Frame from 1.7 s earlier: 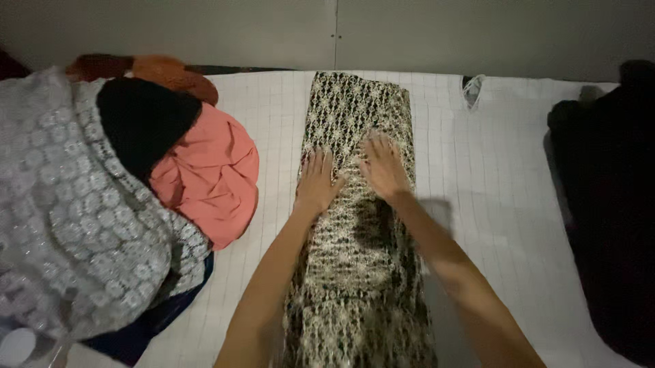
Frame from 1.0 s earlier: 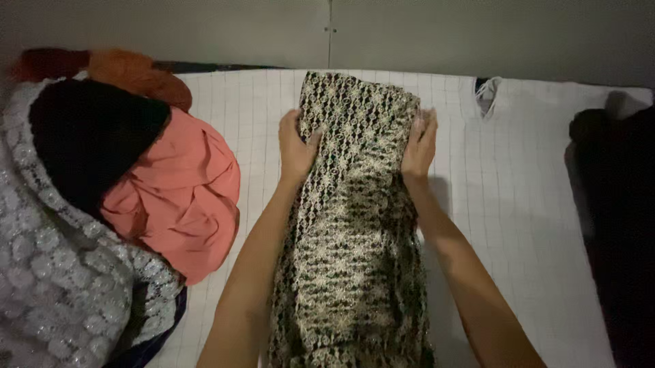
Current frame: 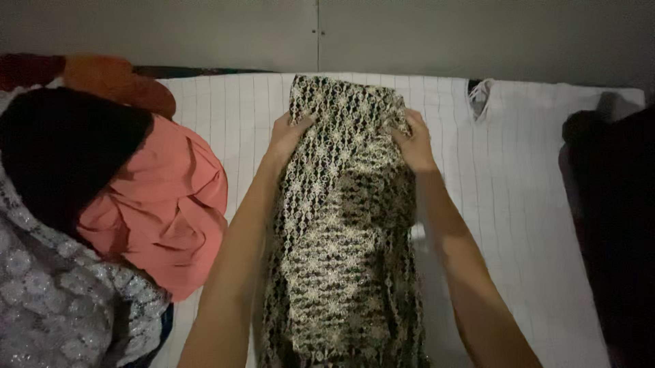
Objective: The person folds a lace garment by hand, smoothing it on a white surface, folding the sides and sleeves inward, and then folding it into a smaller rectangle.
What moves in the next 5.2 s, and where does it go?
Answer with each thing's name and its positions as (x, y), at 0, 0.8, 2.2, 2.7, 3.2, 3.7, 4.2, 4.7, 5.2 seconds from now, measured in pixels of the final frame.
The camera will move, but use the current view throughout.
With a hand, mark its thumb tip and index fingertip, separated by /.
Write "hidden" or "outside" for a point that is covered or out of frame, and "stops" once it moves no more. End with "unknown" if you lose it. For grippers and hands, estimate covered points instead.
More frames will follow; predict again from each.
black and gold lace garment: (346, 227) (348, 226) (324, 280) (322, 294) (322, 289) (324, 292) (327, 293) (326, 290) (324, 284)
left hand: (314, 118)/(304, 111) (311, 121)/(312, 119) (264, 186)/(263, 163) (265, 250)/(290, 229) (253, 268)/(285, 249) (261, 266)/(281, 242) (259, 257)/(279, 234) (254, 218)/(255, 209) (271, 185)/(268, 188)
right hand: (391, 129)/(400, 109) (395, 125)/(410, 107) (377, 185)/(363, 167) (366, 215)/(341, 206) (364, 244)/(354, 228) (360, 238)/(343, 222) (364, 225)/(344, 213) (356, 221)/(371, 212) (351, 202)/(365, 200)

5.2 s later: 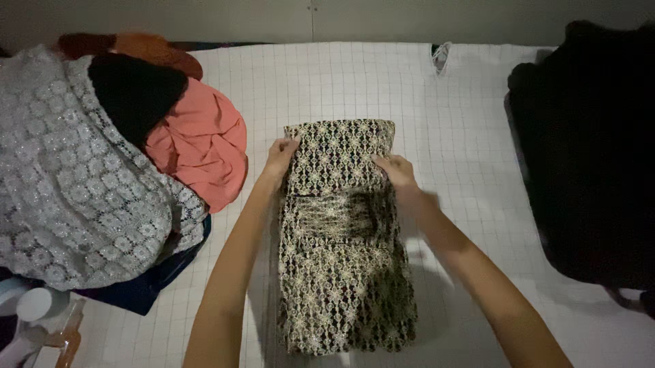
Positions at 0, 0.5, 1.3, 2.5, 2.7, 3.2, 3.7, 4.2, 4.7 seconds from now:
black and gold lace garment: (344, 237) (350, 240) (345, 241) (347, 242) (347, 240) (345, 238) (344, 237) (347, 228) (350, 221)
left hand: (297, 140)/(294, 144) (305, 136)/(300, 126) (306, 161)/(280, 149) (303, 172)/(304, 156) (303, 172)/(303, 161) (305, 175)/(296, 159) (296, 176)/(288, 176) (299, 192)/(292, 184) (322, 242)/(308, 257)
right hand: (374, 159)/(388, 161) (386, 151)/(393, 150) (384, 152)/(407, 148) (379, 172)/(387, 153) (382, 178)/(390, 155) (375, 171)/(384, 163) (374, 168)/(379, 182) (384, 199)/(384, 204) (393, 247)/(409, 264)

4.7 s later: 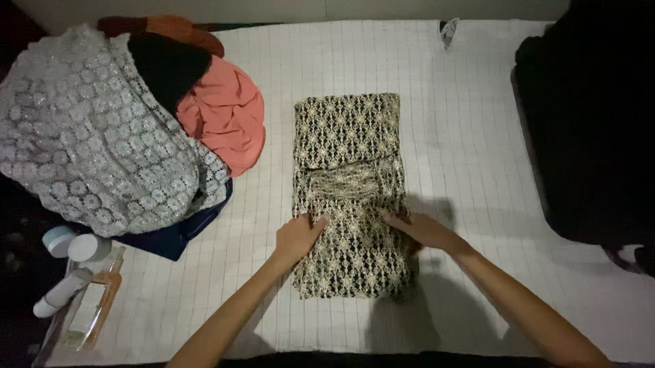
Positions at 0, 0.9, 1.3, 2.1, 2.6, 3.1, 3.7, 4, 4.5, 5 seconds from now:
black and gold lace garment: (350, 196) (344, 195) (345, 188) (341, 190) (338, 192) (343, 210) (346, 199) (346, 206) (346, 188) (348, 183)
left hand: (323, 216)/(310, 230) (301, 244)/(307, 238) (302, 207)/(300, 193) (302, 196)/(298, 193) (288, 189)/(284, 195) (293, 185)/(300, 172) (289, 186)/(300, 169) (286, 209)/(303, 184) (350, 235)/(343, 204) (341, 237)/(320, 205)
right hand: (392, 221)/(406, 238) (390, 228)/(391, 235) (391, 196)/(387, 199) (372, 191)/(385, 183) (385, 182)/(386, 195) (390, 167)/(378, 158) (387, 170)/(389, 165) (394, 189)/(379, 176) (359, 237)/(355, 209) (373, 243)/(378, 207)

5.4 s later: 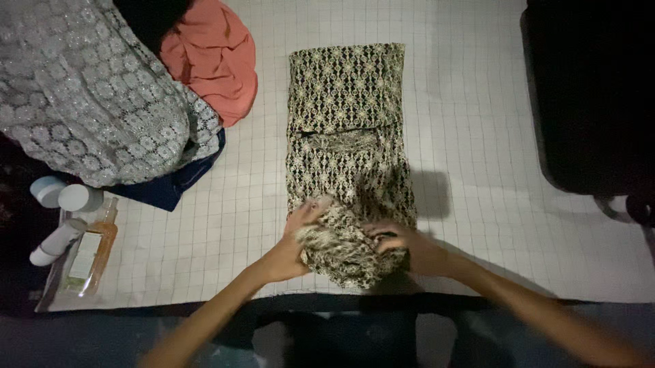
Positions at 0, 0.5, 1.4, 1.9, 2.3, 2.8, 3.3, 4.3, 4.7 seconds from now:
black and gold lace garment: (349, 166) (343, 158) (337, 161) (347, 157) (341, 157) (341, 157) (338, 172) (339, 196) (335, 197)
left hand: (305, 266)/(334, 247) (308, 245)/(313, 216) (307, 186)/(306, 212) (301, 168)/(294, 169) (344, 196)/(343, 172) (329, 188)/(325, 164) (294, 198)/(318, 176) (293, 208)/(323, 190) (280, 231)/(318, 194)
right hand: (408, 264)/(373, 233) (389, 249)/(386, 213) (383, 171)/(376, 167) (384, 160)/(387, 163) (343, 201)/(351, 170) (350, 198)/(350, 169) (387, 192)/(356, 186) (388, 214)/(354, 207) (374, 206)/(343, 203)

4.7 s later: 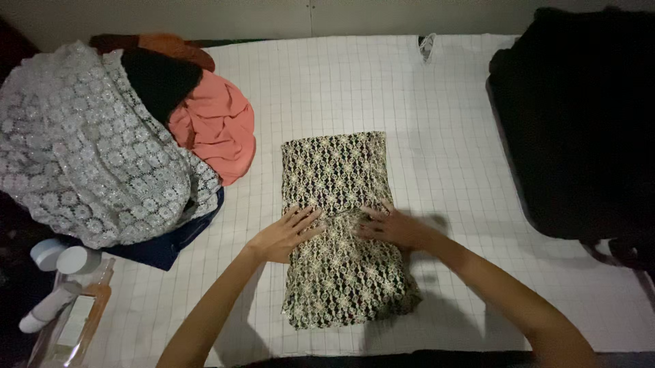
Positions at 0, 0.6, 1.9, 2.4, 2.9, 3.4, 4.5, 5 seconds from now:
black and gold lace garment: (342, 229) (341, 227) (343, 174) (340, 176) (336, 173) (338, 173) (341, 179) (345, 198)
left hand: (290, 266)/(325, 227) (288, 260)/(327, 224) (287, 176)/(291, 171) (279, 192)/(282, 197) (272, 211)/(276, 214) (283, 219)/(279, 213) (305, 193)/(287, 199) (303, 205)/(301, 202)
right hand: (381, 236)/(350, 235) (383, 233)/(348, 228) (390, 179)/(390, 195) (398, 187)/(397, 190) (405, 194)/(398, 198) (400, 205)/(396, 197) (382, 186)/(388, 194) (385, 204)/(390, 220)

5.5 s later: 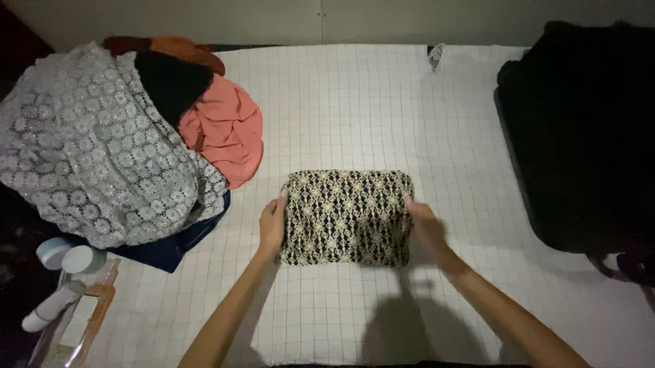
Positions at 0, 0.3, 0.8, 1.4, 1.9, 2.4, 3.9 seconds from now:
black and gold lace garment: (348, 218) (344, 220) (347, 216) (344, 214) (341, 210) (345, 212) (341, 206)
left hand: (285, 194)/(288, 202) (289, 180)/(291, 187) (278, 180)/(291, 184) (269, 202)/(280, 217) (262, 217)/(266, 222) (267, 222)/(277, 238) (344, 198)/(341, 176)
right hand: (402, 204)/(407, 218) (394, 185)/(396, 200) (405, 178)/(402, 182) (421, 208)/(415, 230) (418, 224)/(411, 224) (421, 217)/(411, 229) (350, 199)/(352, 176)

